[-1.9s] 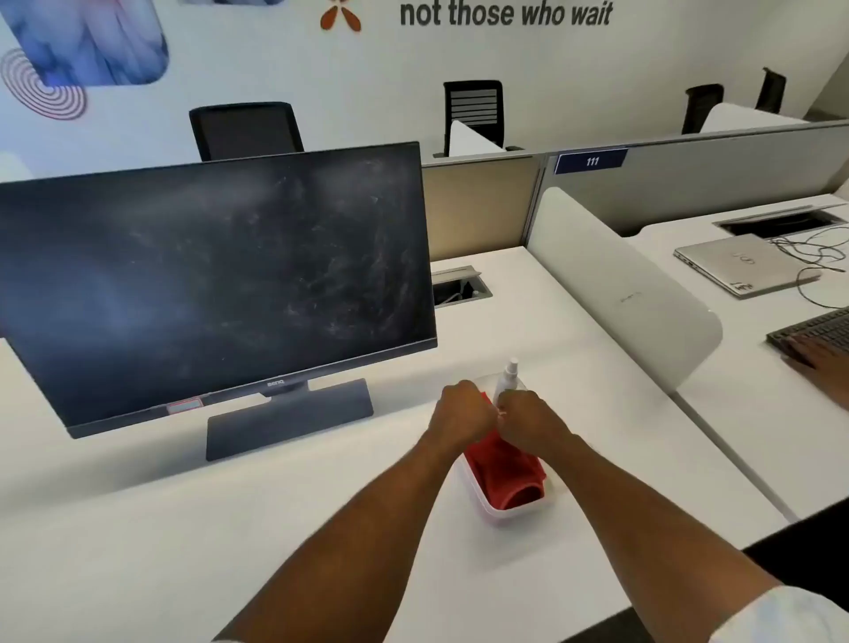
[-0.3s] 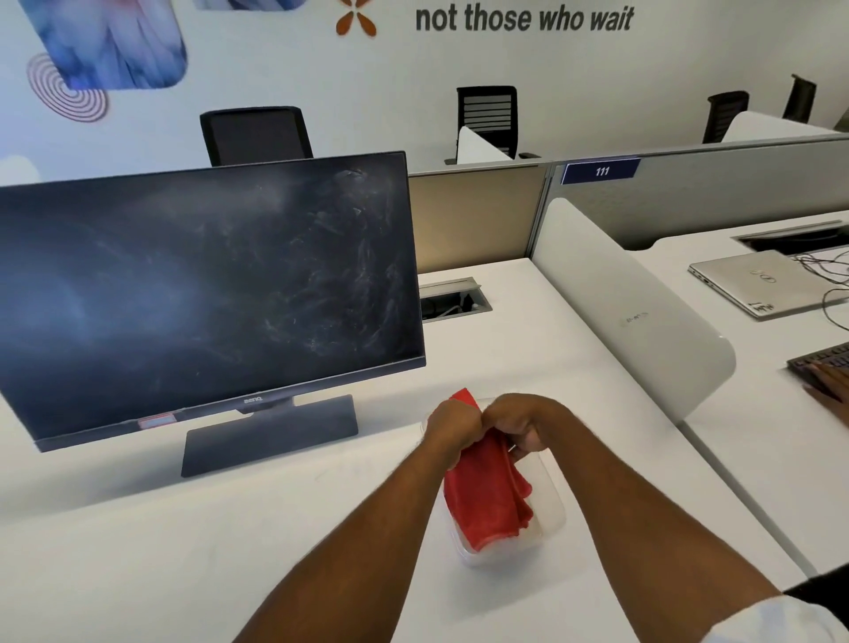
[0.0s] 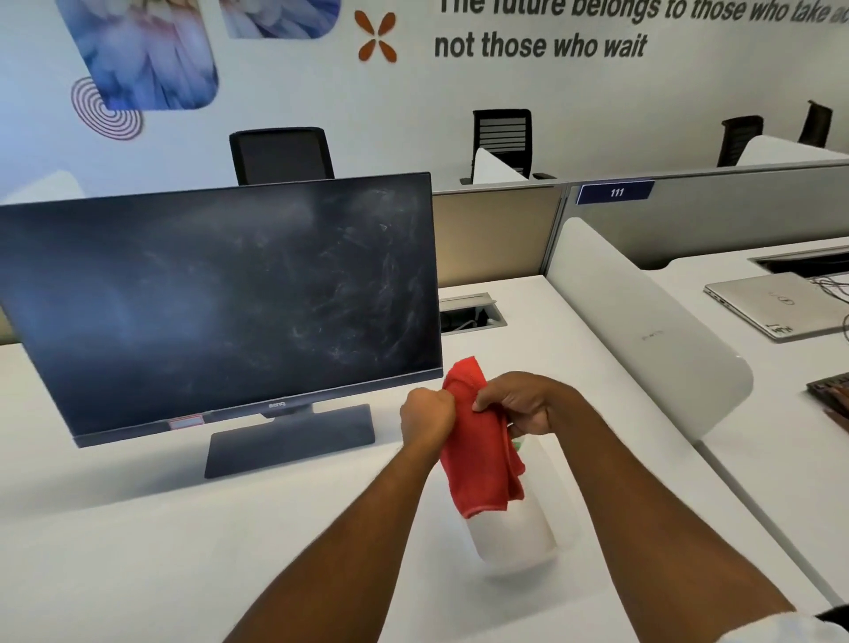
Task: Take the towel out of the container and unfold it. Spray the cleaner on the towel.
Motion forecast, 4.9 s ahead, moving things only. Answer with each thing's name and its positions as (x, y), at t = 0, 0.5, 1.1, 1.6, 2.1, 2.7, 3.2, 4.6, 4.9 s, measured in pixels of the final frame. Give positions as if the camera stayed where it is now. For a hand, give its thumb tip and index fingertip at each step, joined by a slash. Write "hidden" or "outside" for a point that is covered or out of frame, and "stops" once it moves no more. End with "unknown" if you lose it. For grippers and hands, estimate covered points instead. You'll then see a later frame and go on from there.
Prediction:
red towel: (479, 444) (399, 409) (313, 490) (300, 543) (302, 560) (305, 552) (303, 541) stops
small white spray bottle: (510, 434) (510, 434) (510, 434) (510, 434) (510, 434) (510, 434) (510, 434) (497, 414) (472, 389)
left hand: (440, 391)/(442, 405) (392, 385)/(392, 380) (301, 462)/(290, 421) (305, 533)/(286, 473) (317, 536)/(297, 470) (312, 487)/(292, 470) (409, 430)/(405, 412) (506, 418)/(506, 405) (481, 387)/(477, 378)
right hand: (473, 410)/(467, 408) (410, 370)/(400, 372) (322, 474)/(339, 417) (333, 520)/(341, 470) (328, 526)/(321, 454) (335, 504)/(336, 450) (406, 436)/(420, 404) (501, 392)/(507, 391) (472, 364)/(475, 363)

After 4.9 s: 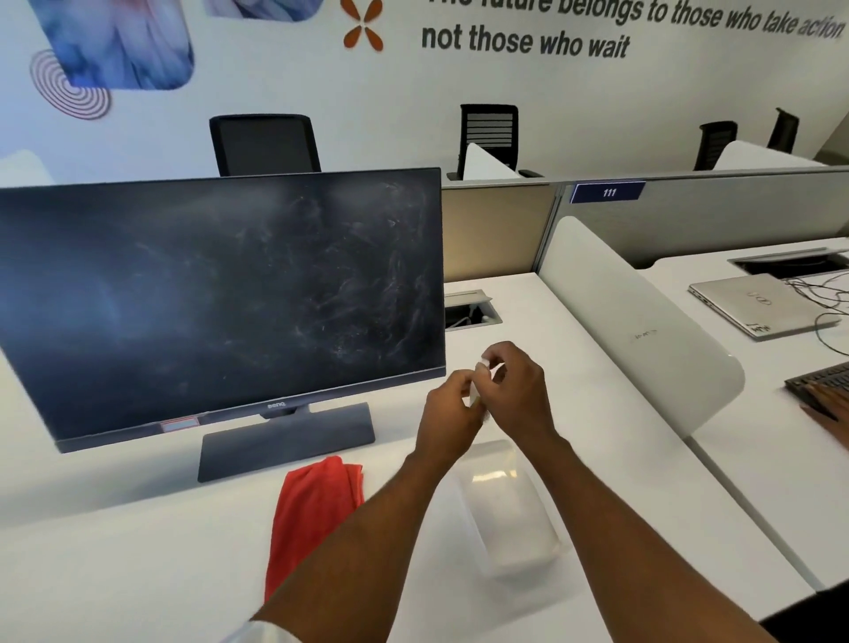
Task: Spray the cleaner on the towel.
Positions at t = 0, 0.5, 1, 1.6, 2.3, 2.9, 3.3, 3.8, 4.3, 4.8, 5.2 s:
small white spray bottle: (478, 388) (390, 416) (333, 473) (337, 505) (339, 522) (339, 507) (324, 511) (321, 488) (346, 477) (399, 470) (411, 475)
left hand: (488, 387)/(483, 378) (394, 406)/(386, 398) (328, 456)/(326, 457) (316, 561)/(289, 493) (325, 565)/(285, 494) (327, 562)/(283, 491) (326, 563)/(282, 491) (327, 564)/(281, 492) (322, 537)/(277, 484) (390, 500)/(377, 472) (408, 487)/(416, 477)
right hand: (480, 364)/(483, 362) (379, 379)/(381, 374) (313, 437)/(319, 425) (328, 519)/(330, 479) (332, 528)/(325, 502) (330, 514)/(328, 483) (313, 517)/(310, 490) (310, 494)/(313, 462) (331, 488)/(345, 453) (387, 467)/(390, 458) (409, 458)/(410, 456)

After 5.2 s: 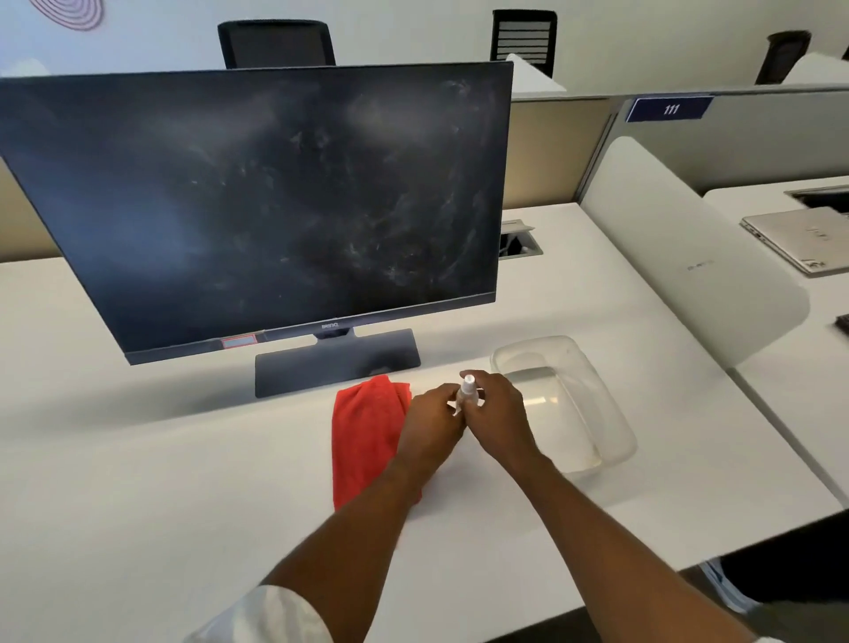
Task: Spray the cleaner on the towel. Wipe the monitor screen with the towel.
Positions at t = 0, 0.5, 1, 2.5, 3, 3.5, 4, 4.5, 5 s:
red towel: (366, 437) (366, 437) (366, 437) (376, 459) (369, 429) (379, 371) (413, 311) (479, 178) (484, 98)
small white spray bottle: (467, 394) (485, 406) (481, 410) (480, 417) (480, 417) (480, 417) (480, 417) (480, 417) hidden
left hand: (463, 405)/(470, 396) (487, 418)/(485, 409) (486, 422)/(484, 408) (349, 432)/(319, 410) (340, 400)/(319, 375) (358, 338)/(356, 332) (379, 281)/(369, 263) (362, 134)/(367, 118) (342, 40)/(348, 85)
right hand: (467, 377)/(464, 376) (488, 402)/(490, 401) (484, 408)/(486, 394) (393, 425)/(413, 423) (383, 397)/(379, 397) (385, 346)/(383, 350) (419, 287)/(405, 294) (507, 139)/(498, 149) (436, 100)/(471, 75)

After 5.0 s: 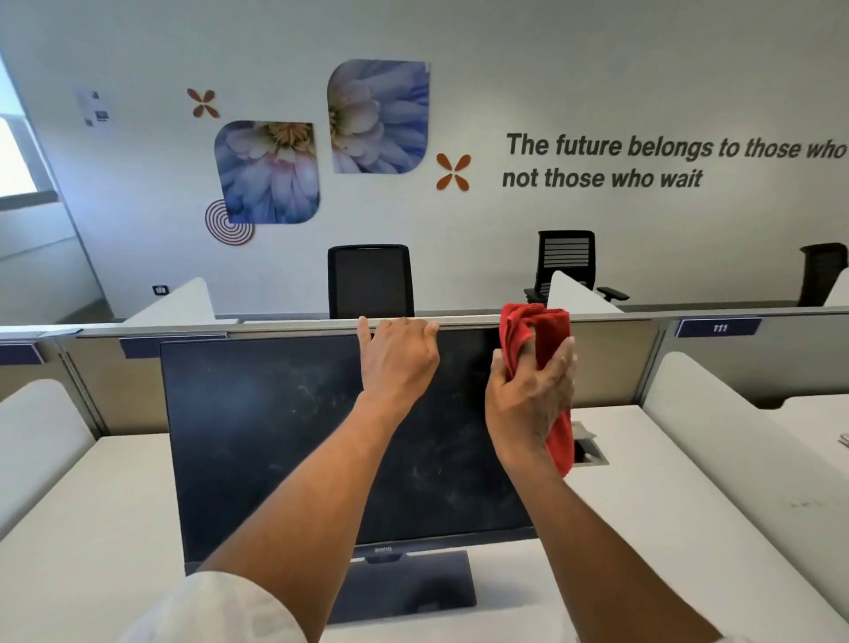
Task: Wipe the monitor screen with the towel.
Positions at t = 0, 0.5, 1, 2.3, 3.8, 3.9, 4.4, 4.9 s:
red towel: (541, 365) (491, 382) (559, 367) (477, 433) (478, 489) (516, 479) (484, 501) (538, 485)
left hand: (427, 319)/(427, 342) (435, 310)/(428, 352) (453, 315)/(433, 341) (450, 333)/(435, 324) stops
right hand: (499, 355)/(528, 335) (417, 382)/(435, 342) (518, 356)/(548, 337) (436, 442)/(448, 400) (443, 507)/(452, 462) (487, 486)/(505, 452) (449, 518)/(460, 474) (517, 483)/(545, 465)

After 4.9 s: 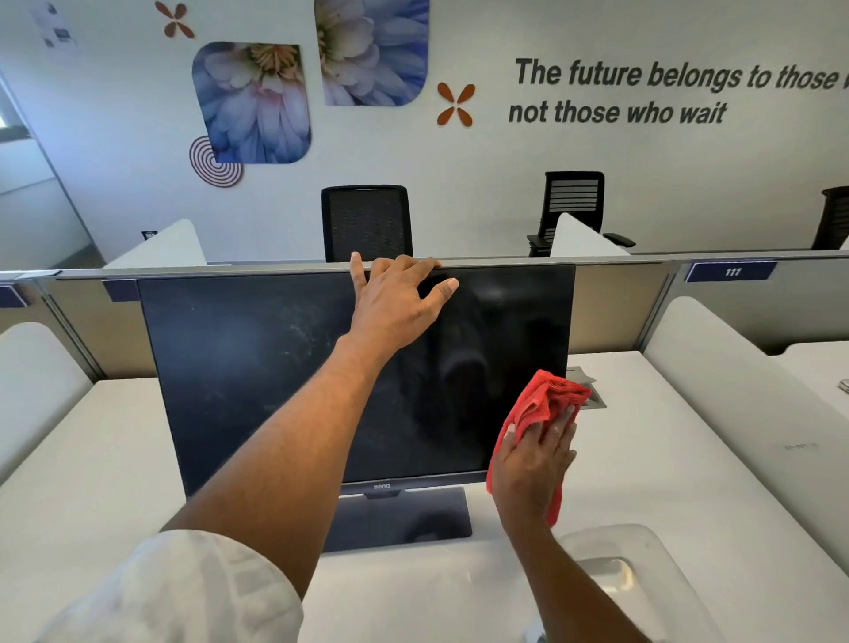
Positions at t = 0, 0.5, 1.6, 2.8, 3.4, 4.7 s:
red towel: (537, 427) (552, 342) (518, 460) (509, 471) (476, 491) (510, 478)
right hand: (516, 425)/(545, 408) (515, 337)/(545, 313) (488, 464)/(518, 456) (492, 469)/(515, 469) (491, 478)/(489, 490) (486, 473)/(505, 461)

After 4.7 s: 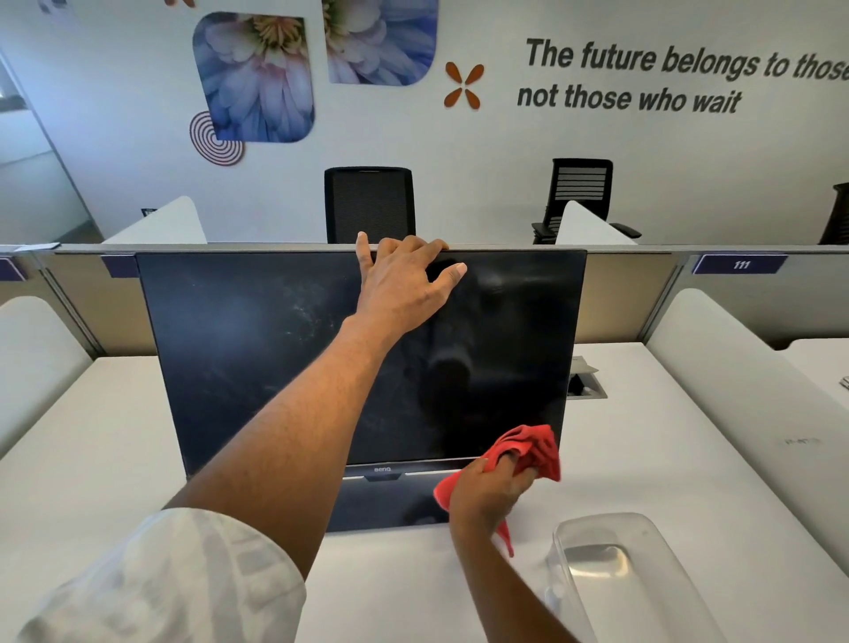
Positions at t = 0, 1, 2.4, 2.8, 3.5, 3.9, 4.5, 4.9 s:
red towel: (511, 464) (590, 283) (494, 353) (463, 424) (457, 465) (427, 386) (438, 321) (432, 311)
left hand: (460, 261)/(441, 243) (453, 256)/(443, 243) (449, 236)/(439, 271) (453, 240)/(442, 251) (453, 244)/(442, 252) (451, 244)/(440, 267) (319, 222)/(325, 252) (132, 227)/(147, 239)
right hand: (487, 459)/(506, 448) (543, 267)/(577, 235) (450, 369)/(475, 345) (423, 444)/(444, 412) (438, 471)/(463, 456) (392, 392)/(406, 359) (403, 337)/(427, 298) (393, 317)/(423, 281)

